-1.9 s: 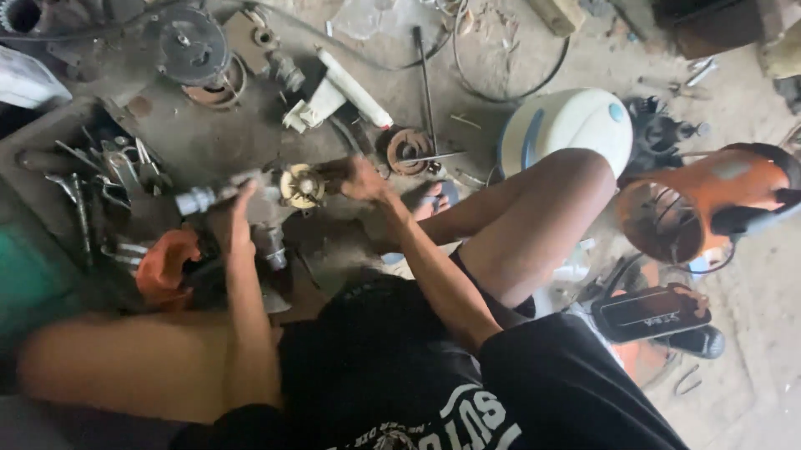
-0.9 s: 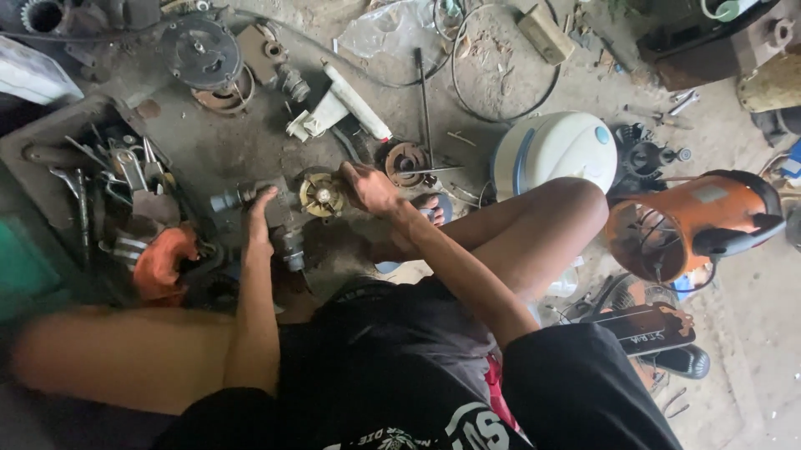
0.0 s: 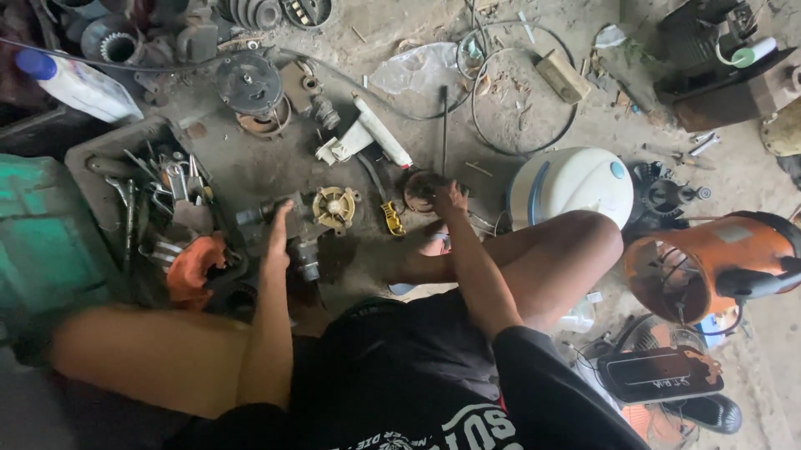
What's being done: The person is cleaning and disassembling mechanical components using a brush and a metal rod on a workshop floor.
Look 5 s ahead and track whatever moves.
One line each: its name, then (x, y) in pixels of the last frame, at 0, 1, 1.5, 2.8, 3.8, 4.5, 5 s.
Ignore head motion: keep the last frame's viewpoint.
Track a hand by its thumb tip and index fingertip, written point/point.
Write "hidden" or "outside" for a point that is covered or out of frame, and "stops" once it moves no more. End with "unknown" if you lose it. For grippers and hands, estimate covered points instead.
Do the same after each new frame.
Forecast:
T-handle socket wrench: (444, 156) (362, 174) (362, 174) (390, 198) (417, 207) (398, 167) (385, 163)
left hand: (299, 189)/(280, 210) (299, 201)/(280, 216) (298, 200)/(281, 220) (311, 200)/(293, 213) (301, 198)/(283, 212) (308, 201)/(292, 220) (302, 199)/(289, 216)
right hand: (433, 202)/(444, 181) (375, 156)/(390, 153) (374, 153)/(392, 157) (382, 191)/(394, 179) (407, 147)/(406, 175) (373, 186)/(382, 175) (393, 168)/(369, 160)

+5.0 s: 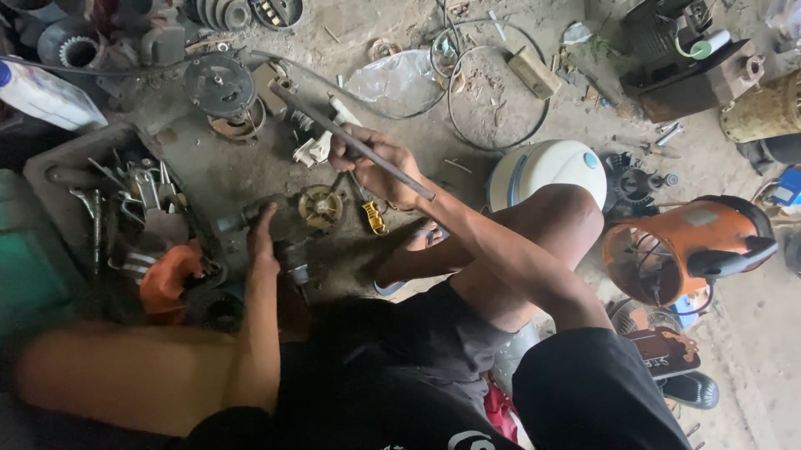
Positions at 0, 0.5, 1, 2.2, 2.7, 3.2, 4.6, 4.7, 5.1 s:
T-handle socket wrench: (353, 148) (346, 150) (355, 164) (365, 200) (371, 194) (378, 178) (335, 219) (329, 217) (338, 218)
left hand: (276, 196)/(264, 214) (275, 194)/(260, 210) (275, 210)/(271, 214) (270, 204)/(270, 209) (279, 201)/(258, 212) (275, 213)/(277, 222) (280, 198)/(269, 205) (277, 190)/(273, 199) (280, 191)/(270, 204)
right hand: (365, 156)/(340, 149) (309, 152)/(338, 180) (325, 170)/(311, 138) (345, 192)/(362, 193) (354, 185)/(378, 199) (380, 150)/(384, 145) (306, 236)/(362, 234) (304, 212)/(358, 230) (320, 207)/(368, 226)

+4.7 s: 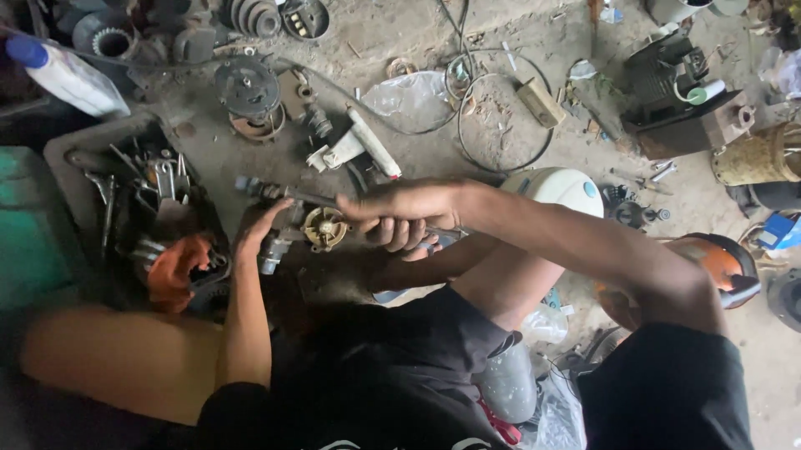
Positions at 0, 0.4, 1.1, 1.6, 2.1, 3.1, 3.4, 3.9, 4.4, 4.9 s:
T-handle socket wrench: (359, 210) (365, 213) (369, 222) (359, 234) (376, 196) (386, 172) (385, 165) (444, 139) (458, 169) (460, 195)
left hand: (294, 187)/(286, 196) (296, 188)/(282, 201) (302, 189)/(282, 200) (297, 193)/(279, 202) (287, 196)/(271, 207) (287, 201)/(275, 212) (286, 202)/(276, 215) (291, 200)/(278, 218) stops
right hand: (337, 204)/(385, 225) (349, 202)/(393, 222) (353, 213)/(404, 230) (341, 221)/(391, 245) (374, 169)/(396, 210) (391, 143)/(396, 184) (393, 140)/(398, 179) (445, 112)/(453, 149) (432, 190)/(442, 198) (453, 239)/(452, 230)

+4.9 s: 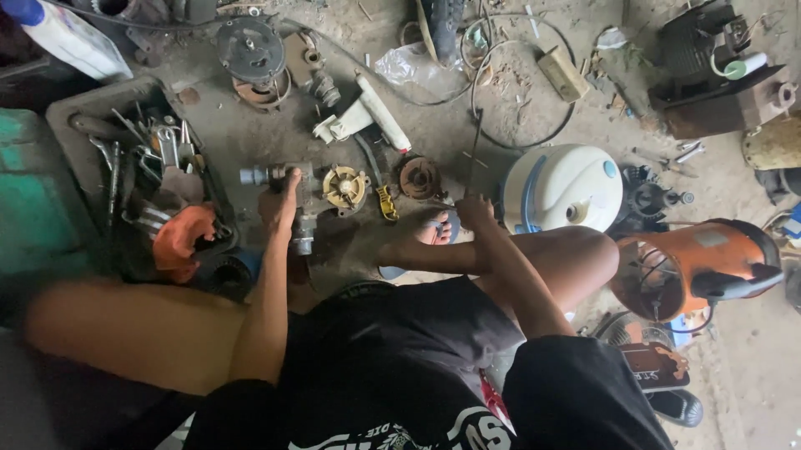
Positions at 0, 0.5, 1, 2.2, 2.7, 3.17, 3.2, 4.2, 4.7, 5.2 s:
metal water pump assembly with pipe fittings: (317, 190) (319, 189) (317, 196) (314, 185) (306, 186) (284, 185) (279, 183) (302, 207) (326, 193) (322, 196)
left hand: (296, 172)/(287, 192) (301, 172)/(292, 189) (304, 176)/(294, 193) (298, 170)/(291, 186) (297, 169)/(288, 182) (269, 169)/(276, 182) (268, 168)/(276, 182) (275, 199)/(274, 193) (245, 179)/(263, 169) (254, 189)/(261, 151)
right hand: (461, 220)/(460, 210) (390, 206)/(384, 207) (333, 226)/(324, 213) (333, 198)/(327, 187) (233, 116)/(243, 112) (233, 79)/(235, 70) (237, 77)/(238, 72) (344, 231)/(329, 182) (365, 203)/(376, 158) (349, 197)/(362, 184)

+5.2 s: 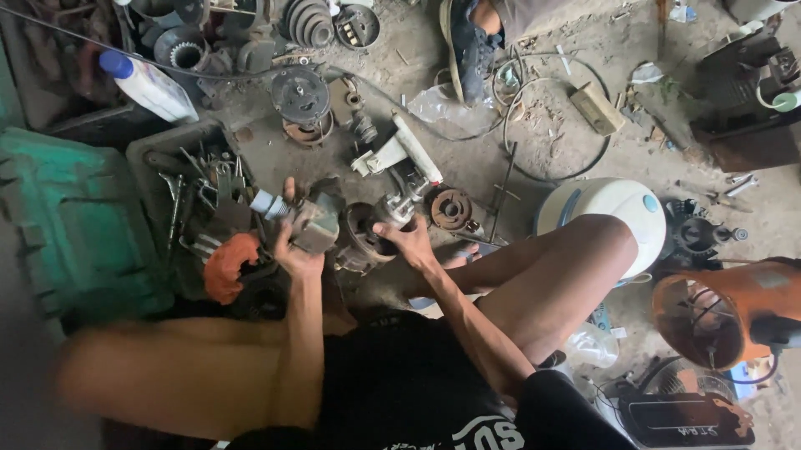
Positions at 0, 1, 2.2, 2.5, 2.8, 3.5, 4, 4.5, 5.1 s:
metal water pump assembly with pipe fittings: (347, 229) (348, 212) (345, 206) (345, 214) (343, 199) (336, 211) (336, 202) (336, 208) (342, 208)
wire brush with yellow handle: (402, 194) (402, 194) (422, 219) (379, 251) (350, 204) (345, 194) (344, 181) (343, 193) (351, 218)
left hand: (285, 222)/(293, 189) (312, 203)/(316, 217) (310, 196)/(306, 206) (299, 193)/(310, 198) (281, 186)/(292, 188) (278, 192)/(290, 193) (273, 188)/(290, 194) (271, 192)/(286, 199) (274, 196)/(293, 209)
right hand: (372, 229)/(386, 217) (361, 200)/(381, 191) (424, 235)/(436, 222) (383, 275)/(391, 245) (353, 248)/(353, 223) (354, 242)/(352, 206) (349, 221)/(346, 191) (356, 224)/(350, 213) (365, 244)/(368, 239)

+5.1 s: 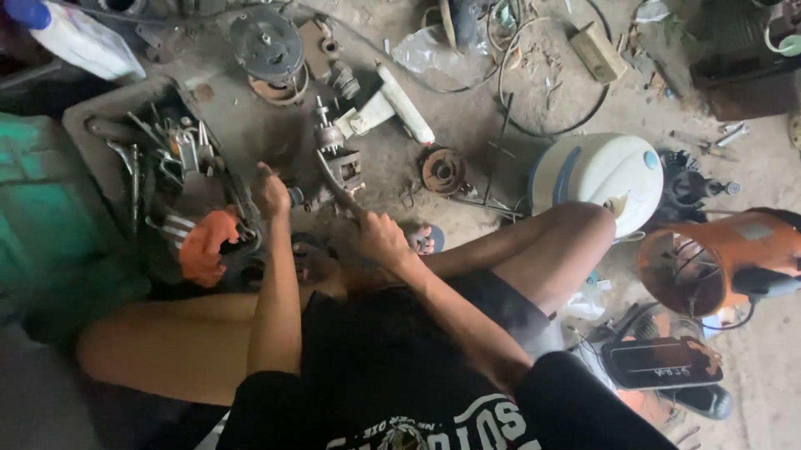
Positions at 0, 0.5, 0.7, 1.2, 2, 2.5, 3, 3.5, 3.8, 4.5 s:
wire brush with yellow handle: (343, 195) (342, 199) (339, 172) (326, 175) (313, 157) (314, 163) (314, 181) (325, 202) (309, 158) (336, 210)
left hand: (255, 167)/(276, 180) (265, 172)/(281, 183) (255, 164)/(271, 178) (253, 164)/(277, 177) (261, 165)/(257, 172) (252, 170)/(262, 175) (246, 171)/(261, 178) (253, 171)/(266, 181) (250, 167)/(261, 172) (252, 167)/(271, 173)
right hand: (359, 223)/(362, 217) (350, 223)/(352, 225) (340, 201)/(339, 180) (334, 222)/(329, 184) (325, 203)/(320, 171) (326, 205)/(322, 177) (327, 217)/(325, 194) (336, 241)/(328, 203) (320, 195)/(315, 160) (344, 252)/(343, 223)

